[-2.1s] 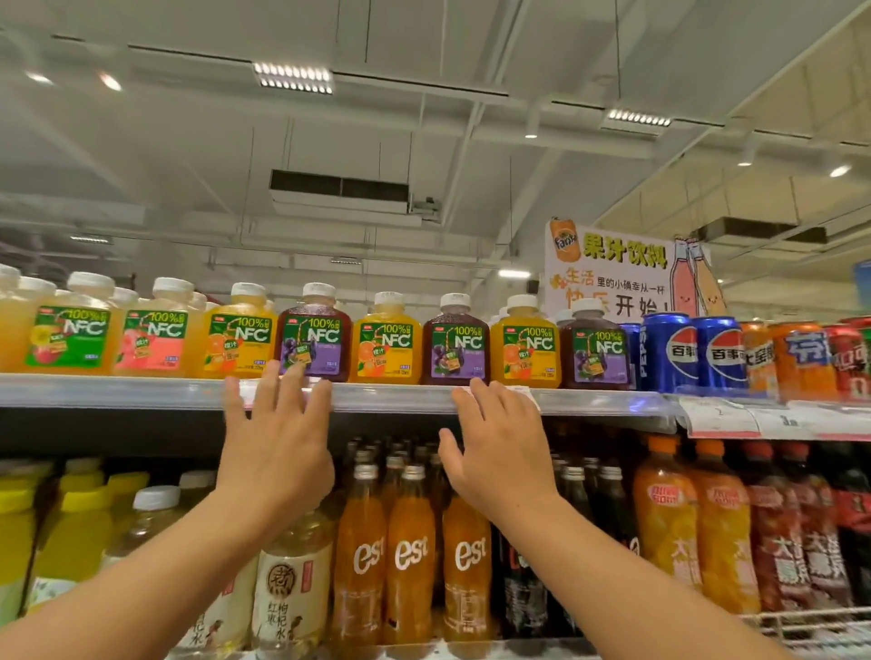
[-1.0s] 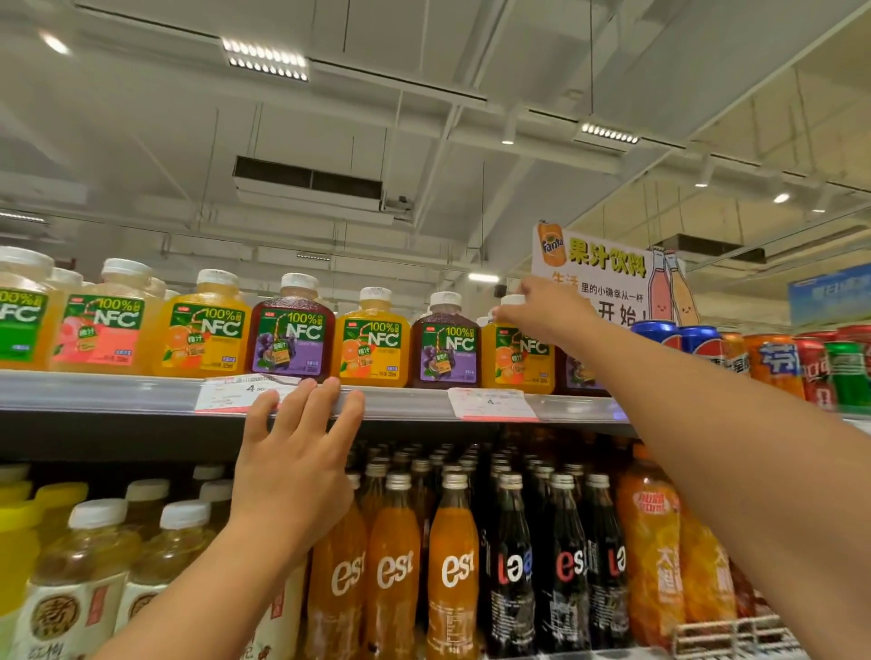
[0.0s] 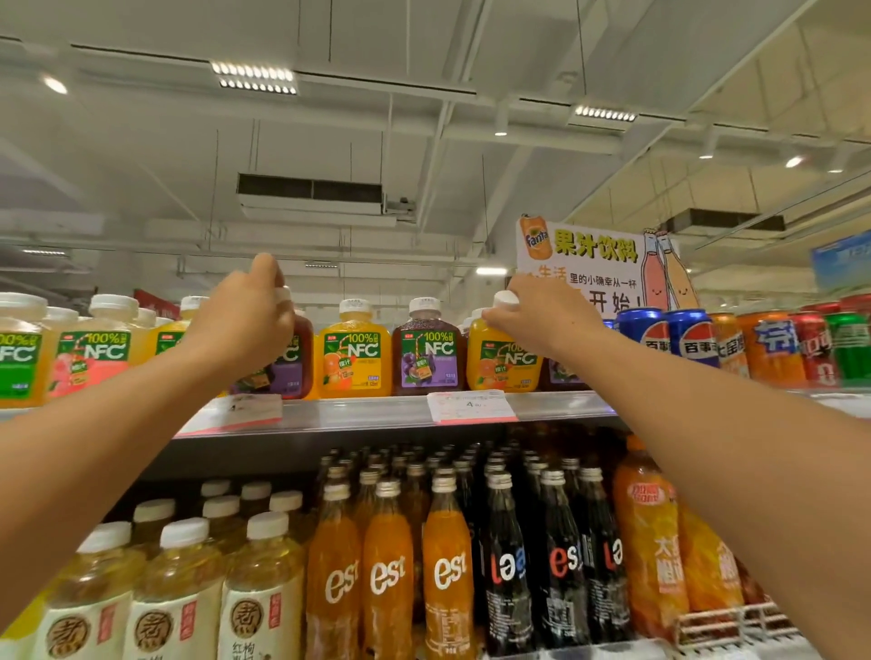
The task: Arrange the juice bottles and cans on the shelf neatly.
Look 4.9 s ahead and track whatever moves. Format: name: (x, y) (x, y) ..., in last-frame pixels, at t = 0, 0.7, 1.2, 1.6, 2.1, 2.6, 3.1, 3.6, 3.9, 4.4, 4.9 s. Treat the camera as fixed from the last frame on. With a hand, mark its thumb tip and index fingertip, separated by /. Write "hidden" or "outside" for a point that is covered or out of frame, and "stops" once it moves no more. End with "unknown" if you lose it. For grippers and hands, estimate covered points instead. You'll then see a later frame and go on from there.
purple-label NFC grape juice bottle: (283, 352) (136, 334) (14, 369) (82, 380) (174, 385) (404, 418) (521, 331) (497, 348) stops
NFC orange juice bottle: (504, 350) (317, 327) (279, 352) (268, 353) (273, 352) stops
left hand: (289, 294)/(279, 282) (128, 258)/(110, 240) (33, 279)/(15, 263) (108, 294)/(90, 283) (207, 299)/(193, 287) (409, 350)/(401, 308) (395, 434)/(390, 404) (394, 424)/(388, 400) (394, 424)/(388, 399) (393, 443)/(392, 386) outside
right hand: (486, 307)/(506, 298) (284, 250)/(324, 269) (247, 298)/(283, 311) (233, 361)/(283, 280) (172, 370)/(199, 335) (384, 430)/(408, 370) (507, 327)/(519, 308) (487, 367)/(503, 333) (488, 374)/(510, 308) (508, 436)/(505, 402) (393, 482)/(412, 397)

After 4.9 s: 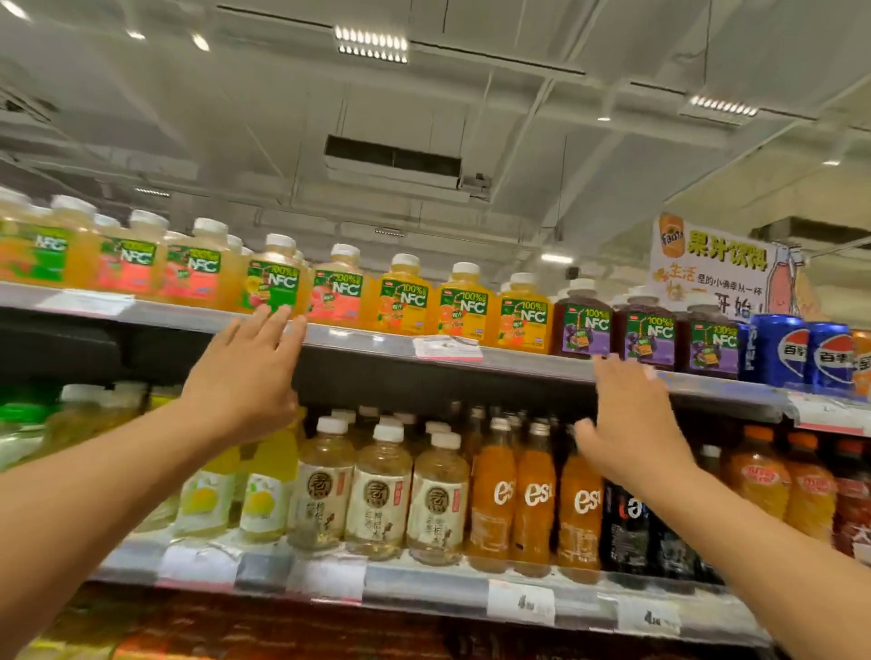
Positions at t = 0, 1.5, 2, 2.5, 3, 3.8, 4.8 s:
pink-label NFC peach juice bottle: hidden outside outside outside outside outside (66, 341)
left hand: (292, 384)/(300, 308) (67, 366)/(100, 292) outside/(26, 296) outside/(27, 192) outside/(8, 198) outside/(7, 241) (103, 330)/(133, 315)
right hand: (579, 419)/(594, 358) (161, 361)/(183, 293) (171, 381)/(189, 320) (191, 401)/(198, 334) (188, 398)/(203, 334) (170, 356)/(186, 319) (250, 271)/(282, 276)

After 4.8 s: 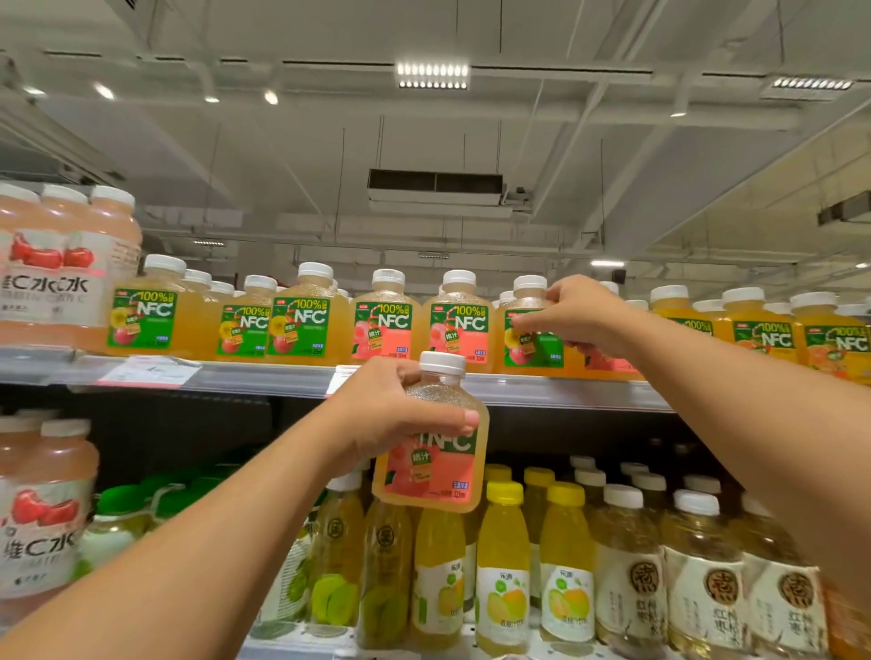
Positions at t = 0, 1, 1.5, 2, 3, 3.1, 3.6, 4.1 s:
pink-label NFC peach juice bottle: (433, 440) (233, 450) (251, 456) (268, 462) (567, 331) (568, 327) (527, 330) (525, 334)
green-label NFC juice bottle: (532, 332) (221, 263) (227, 315) stops
left hand: (473, 422)/(462, 395) (281, 430)/(296, 406) unknown
right hand: (513, 323)/(537, 324) (204, 255)/(243, 240) (211, 299)/(244, 310) (234, 280)/(254, 255) (563, 345)/(573, 291) (563, 338)/(576, 288) (522, 329)/(537, 294) (524, 354)/(546, 313)

